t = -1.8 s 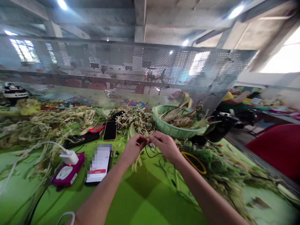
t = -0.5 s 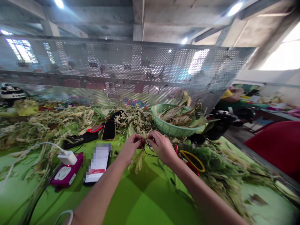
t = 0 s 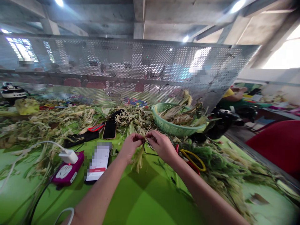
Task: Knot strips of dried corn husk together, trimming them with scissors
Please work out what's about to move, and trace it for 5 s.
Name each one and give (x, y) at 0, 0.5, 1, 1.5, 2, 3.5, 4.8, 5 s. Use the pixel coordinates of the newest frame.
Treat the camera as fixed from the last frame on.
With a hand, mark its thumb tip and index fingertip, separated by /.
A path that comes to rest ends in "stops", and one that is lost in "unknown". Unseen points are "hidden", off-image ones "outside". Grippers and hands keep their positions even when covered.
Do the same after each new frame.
knotted corn husk strips: (141, 153) (140, 154) (143, 155) (143, 155) (142, 155) (147, 146) (144, 150) (144, 150)
thin black cord: (148, 153) (146, 154) (149, 156) (148, 154) (148, 155) (153, 149) (150, 153) (151, 153)
left hand: (145, 142)/(142, 138) (141, 141)/(143, 137) (142, 139)/(144, 138) (144, 139)/(144, 138) (146, 140)/(145, 139) (142, 136)/(140, 138) (144, 140)/(142, 139) (144, 141)/(143, 141)
right hand: (149, 139)/(146, 139) (146, 140)/(145, 140) (146, 141)/(143, 139) (147, 140)/(147, 138) (149, 139)/(149, 138) (153, 135)/(154, 135) (149, 139)/(150, 139) (147, 138)/(149, 140)

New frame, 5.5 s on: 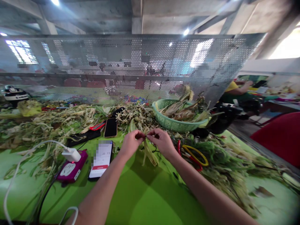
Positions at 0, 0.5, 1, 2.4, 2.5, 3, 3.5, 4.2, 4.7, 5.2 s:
left hand: (144, 139)/(145, 137) (146, 138)/(143, 135) (144, 138)/(144, 135) (147, 137)/(142, 134) (145, 138)/(142, 133) (140, 136)/(141, 133) (141, 137)/(143, 138) (142, 136)/(142, 142) (142, 130)/(144, 133) (149, 136)/(147, 138)
right hand: (148, 136)/(148, 137) (147, 138)/(145, 137) (148, 138)/(145, 135) (148, 137)/(147, 138) (148, 138)/(147, 138) (154, 133)/(149, 131) (151, 130)/(154, 136) (153, 129)/(157, 134) (150, 132)/(152, 135) (149, 134)/(151, 135)

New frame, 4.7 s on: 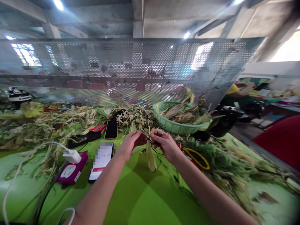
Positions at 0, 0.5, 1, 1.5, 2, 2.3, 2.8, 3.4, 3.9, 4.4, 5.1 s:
knotted corn husk strips: (149, 150) (148, 151) (144, 149) (139, 148) (139, 150) (138, 149) (138, 147) (135, 143) (136, 141) (134, 138) (136, 138)
red and yellow handled scissors: (191, 157) (191, 157) (191, 157) (191, 157) (191, 157) (191, 157) (185, 158) (198, 148) (211, 148) (152, 160) (143, 159)
thin black cord: (156, 152) (156, 152) (152, 153) (149, 154) (149, 154) (154, 150) (153, 153) (157, 152) (162, 153) (156, 148) (153, 145)
left hand: (142, 132)/(144, 135) (150, 138)/(148, 140) (146, 137)/(145, 138) (145, 136)/(143, 138) (144, 137)/(144, 139) (143, 137)/(143, 140) (143, 136)/(142, 137) (137, 131)/(136, 134) (135, 129)/(135, 132) (134, 127)/(135, 130) (136, 128)/(137, 130)
right hand: (151, 135)/(153, 138) (150, 136)/(151, 137) (146, 138)/(147, 138) (148, 139)/(148, 134) (148, 140)/(148, 143) (160, 137)/(157, 137) (192, 162)/(186, 151) (198, 155)/(192, 142) (203, 154)/(200, 142) (151, 160)/(149, 157) (145, 152)/(142, 152)

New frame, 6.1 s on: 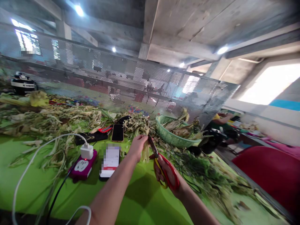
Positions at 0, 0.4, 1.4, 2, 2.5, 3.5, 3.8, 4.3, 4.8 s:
knotted corn husk strips: (146, 144) (146, 145) (152, 143) (158, 147) (166, 149) (156, 149) (160, 146) (161, 149) (158, 162)
red and yellow handled scissors: (160, 161) (162, 162) (199, 177) stops
left hand: (150, 136)/(149, 138) (149, 136)/(148, 138) (152, 138)/(147, 138) (153, 140)/(154, 141) (163, 154)/(160, 155) (153, 146)/(151, 148) (158, 151)/(156, 151) (160, 153)/(157, 155) (160, 153)/(157, 156)
right hand: (159, 157)/(151, 159) (160, 157)/(153, 159) (158, 152)/(154, 146) (163, 149)/(163, 153) (170, 149)/(168, 144) (163, 158)/(163, 159) (166, 149)/(161, 152) (163, 157)/(163, 157) (162, 159)/(160, 159)

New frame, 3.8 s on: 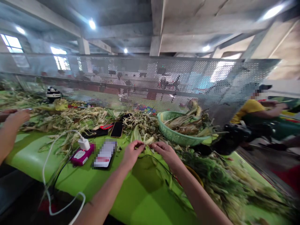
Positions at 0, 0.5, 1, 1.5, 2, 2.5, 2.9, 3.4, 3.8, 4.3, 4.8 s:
knotted corn husk strips: (148, 141) (149, 144) (145, 156) (149, 153) (141, 156) (143, 148) (143, 148) (143, 147) (145, 151) (141, 147) (140, 144)
left hand: (145, 145)/(145, 146) (147, 147)/(145, 150) (146, 148)/(146, 150) (150, 152)/(151, 153) (148, 149)/(147, 148) (147, 147)/(146, 146) (147, 147)/(145, 147) (145, 146)/(145, 145) (149, 151)/(149, 150) (143, 145)/(142, 144) (144, 144)/(144, 145)
right hand: (152, 144)/(150, 147) (148, 151)/(148, 152) (149, 153)/(146, 154) (150, 148)/(149, 149) (145, 154)/(140, 153) (151, 147)/(151, 143) (150, 148)/(149, 146) (150, 145)/(149, 146) (151, 146)/(145, 144) (146, 150)/(148, 149) (148, 151)/(147, 150)

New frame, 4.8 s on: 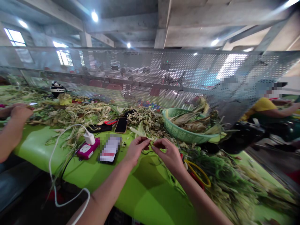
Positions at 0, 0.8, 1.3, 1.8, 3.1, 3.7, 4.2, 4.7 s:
knotted corn husk strips: (147, 140) (152, 145) (156, 146) (150, 143) (155, 141) stops
left hand: (151, 141)/(150, 142) (152, 142)/(149, 142) (153, 143)/(152, 145) (147, 139)/(144, 140) (153, 144)/(152, 144) (153, 146)/(153, 143) (155, 146)/(154, 145) (159, 150)/(156, 147)

